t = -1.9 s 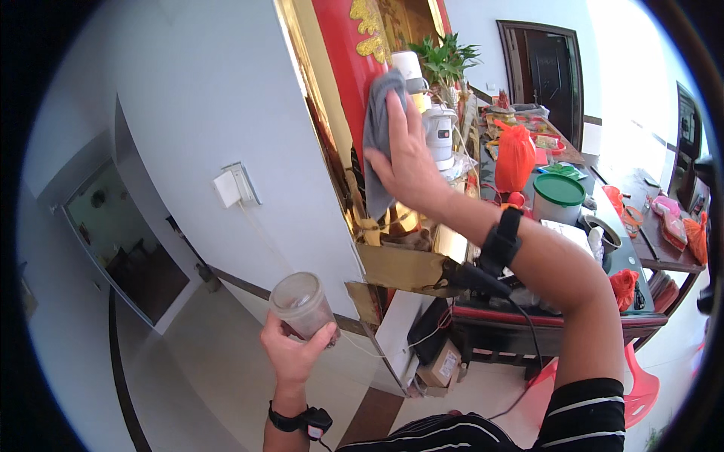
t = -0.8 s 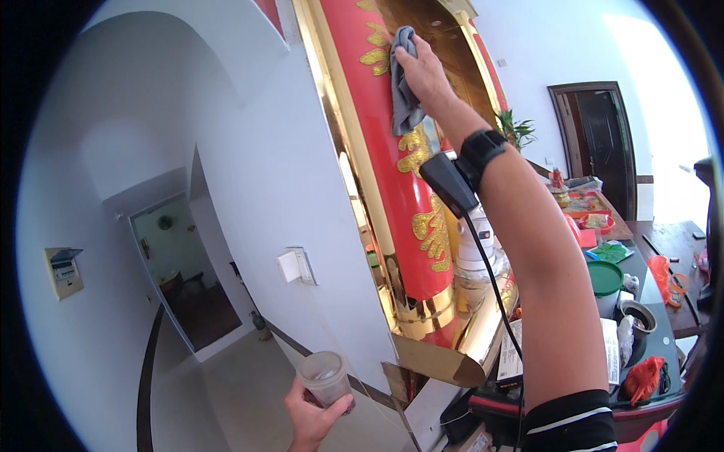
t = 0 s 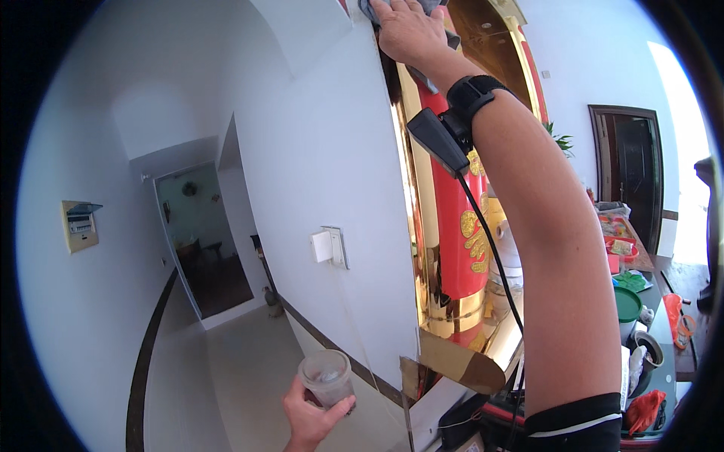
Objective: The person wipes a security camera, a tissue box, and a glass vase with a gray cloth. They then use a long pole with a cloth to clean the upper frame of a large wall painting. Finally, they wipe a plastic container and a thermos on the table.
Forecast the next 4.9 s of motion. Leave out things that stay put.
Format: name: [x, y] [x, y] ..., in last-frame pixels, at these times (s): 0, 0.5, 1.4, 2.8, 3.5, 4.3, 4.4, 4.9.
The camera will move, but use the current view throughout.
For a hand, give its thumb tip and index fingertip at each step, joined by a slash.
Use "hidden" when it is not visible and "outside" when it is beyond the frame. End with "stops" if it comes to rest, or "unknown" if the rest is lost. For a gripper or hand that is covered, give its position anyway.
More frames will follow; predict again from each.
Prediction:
gray cloth: [421, 9] [434, 268] [571, 314] [544, 396] [481, 268] [465, 100] [462, 75] [471, 114]
clear plastic cup: [328, 380] [355, 348] [437, 292] [405, 294] [443, 301] [450, 302] [452, 301] [454, 297]
left hand: [352, 397]/[324, 368] [374, 368]/[355, 336] [460, 314]/[440, 285] [440, 318]/[417, 285] [457, 322]/[430, 291] [463, 325]/[432, 302] [465, 324]/[434, 303] [470, 320]/[438, 293]
right hand: [385, 25]/[378, 6] [446, 313]/[421, 291] [562, 288]/[530, 278] [507, 376]/[485, 374] [479, 226]/[468, 227] [463, 78]/[456, 67] [464, 70]/[459, 57] [480, 128]/[468, 101]

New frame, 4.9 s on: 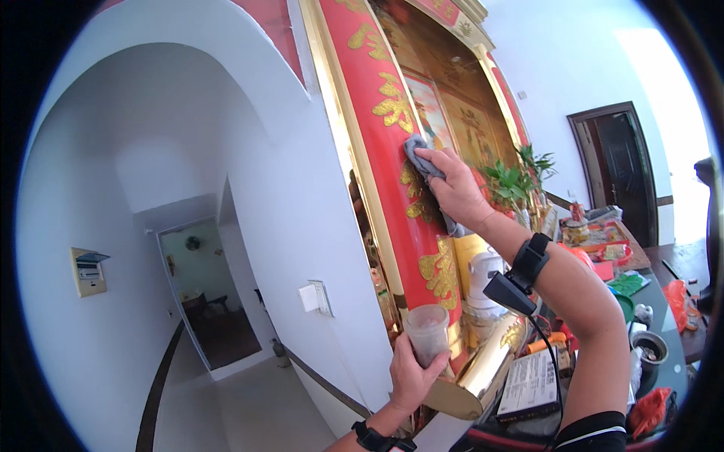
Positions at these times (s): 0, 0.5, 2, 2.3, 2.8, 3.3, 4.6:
gray cloth: [423, 164] [456, 244] hidden hidden hidden hidden hidden
long gray pole: hidden hidden [696, 307] [696, 307] [696, 307] [696, 307] [696, 288]
right hand: [433, 175]/[420, 152] [468, 200]/[435, 175] unknown

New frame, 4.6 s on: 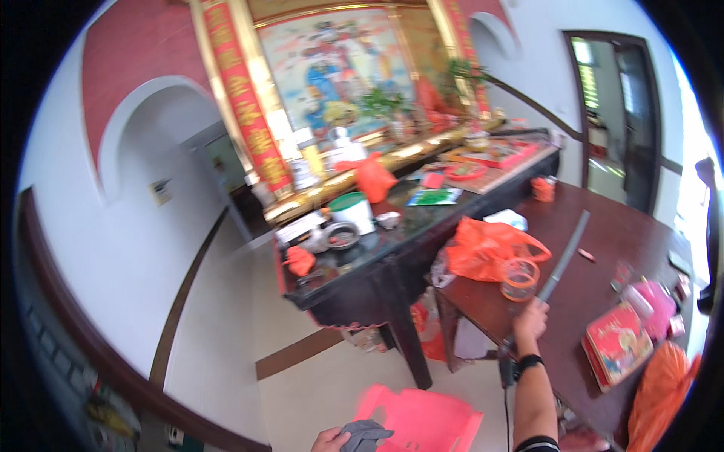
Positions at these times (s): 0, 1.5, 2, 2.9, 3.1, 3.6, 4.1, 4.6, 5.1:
gray cloth: [364, 435] [202, 362] [166, 337] [222, 180] [218, 171] [216, 143] [203, 108] [188, 106] [215, 136]
long gray pole: [562, 262] [307, 350] [248, 395] [255, 265] [251, 244] [255, 196] [255, 145] [239, 124] [247, 191]
left hand: [346, 434]/[350, 430] [185, 332]/[196, 339] [154, 307]/[157, 313] [191, 303]/[187, 293] [208, 315]/[208, 309] [209, 304]/[211, 301] [207, 300]/[208, 297] [214, 301]/[216, 298] [257, 295]/[261, 288]
right hand: [520, 316]/[536, 306] outside outside [277, 359]/[279, 337] [271, 318]/[268, 293] [262, 231]/[258, 215] [255, 169]/[250, 155] [227, 140]/[231, 134] [249, 219]/[249, 205]

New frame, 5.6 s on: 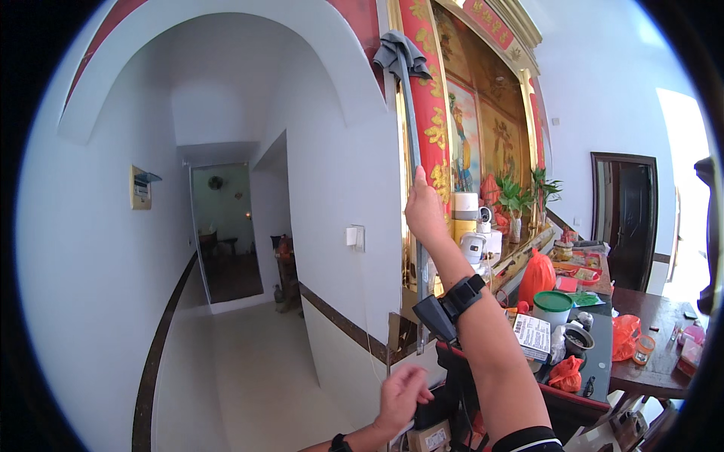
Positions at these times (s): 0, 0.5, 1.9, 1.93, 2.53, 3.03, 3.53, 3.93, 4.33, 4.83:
gray cloth: [400, 55] [400, 56] outside outside [401, 7] [388, 5] hidden hidden hidden [403, 5]
long gray pole: [417, 164] [413, 184] [410, 16] [410, 17] [440, 64] [432, 57] [407, 17] [425, 14] [449, 58] [450, 75]
left hand: [425, 371]/[428, 363] [421, 324]/[430, 329] [276, 431]/[276, 433] [275, 434]/[273, 435] [294, 442]/[294, 440] [289, 433]/[289, 429] [287, 402]/[290, 405] [295, 400]/[297, 402] stops
right hand: [413, 188]/[421, 169] [400, 199]/[419, 178] [415, 40]/[418, 42] [417, 42]/[419, 44] [447, 105]/[451, 88] [441, 97]/[443, 78] [413, 37]/[415, 34] [428, 45]/[431, 46] [456, 88]/[459, 76] [458, 119]/[464, 99]

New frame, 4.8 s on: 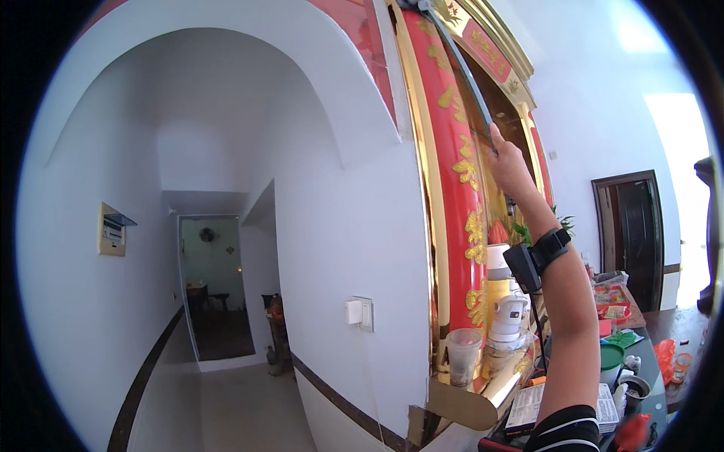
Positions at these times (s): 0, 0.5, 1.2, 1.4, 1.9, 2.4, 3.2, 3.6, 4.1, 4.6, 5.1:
gray cloth: [416, 5] [414, 12] [409, 25] [398, 5] [416, 15] [440, 21] [472, 32] [482, 46] [487, 42] [460, 22] [477, 42]
long gray pole: [476, 93] [451, 68] [483, 158] [459, 96] [469, 149] [460, 61] [484, 95] [487, 121] [500, 115] [481, 67] [486, 84]
left hand: outside outside outside outside outside outside [304, 450]/[299, 440] [379, 316]/[378, 317] [403, 239]/[395, 219] [432, 245]/[410, 206] [428, 255]/[410, 209]
right hand: [490, 149]/[494, 124] [463, 111]/[461, 95] [501, 263]/[506, 223] [482, 166]/[483, 137] [478, 231]/[484, 192] [468, 104]/[465, 99] [485, 131]/[485, 111] [489, 177]/[492, 150] [503, 155]/[499, 134] [489, 95]/[487, 85] [496, 115]/[493, 93]

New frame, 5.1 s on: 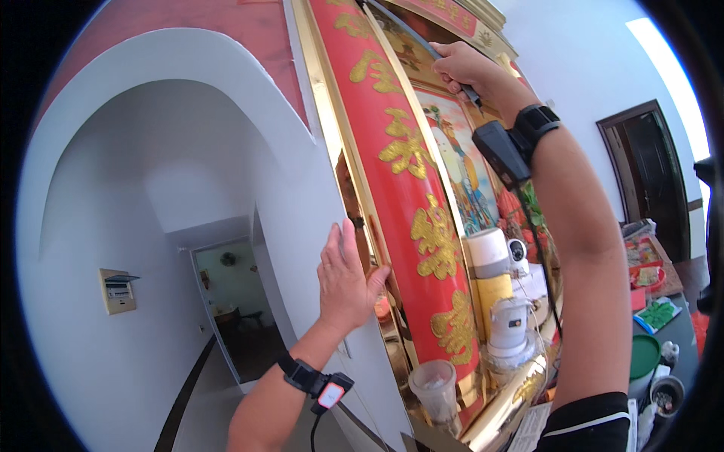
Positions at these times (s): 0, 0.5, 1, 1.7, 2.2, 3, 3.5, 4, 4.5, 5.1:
gray cloth: outside [379, 5] [441, 143] [416, 1] outside [460, 45] outside outside [369, 24] hidden
long gray pole: [413, 34] [531, 111] [589, 340] [605, 124] [505, 81] [600, 184] [630, 113] [453, 64] [418, 231] [364, 68]
left hand: [385, 270]/[345, 222] [368, 281]/[346, 238] [357, 305]/[343, 282] [320, 344]/[306, 324] [297, 394]/[284, 375] [413, 404]/[403, 380] [403, 391]/[390, 367] [394, 397]/[383, 374] [336, 423]/[325, 409] [308, 427]/[298, 414]
right hand: [437, 68]/[430, 43] [589, 202]/[562, 138] unknown

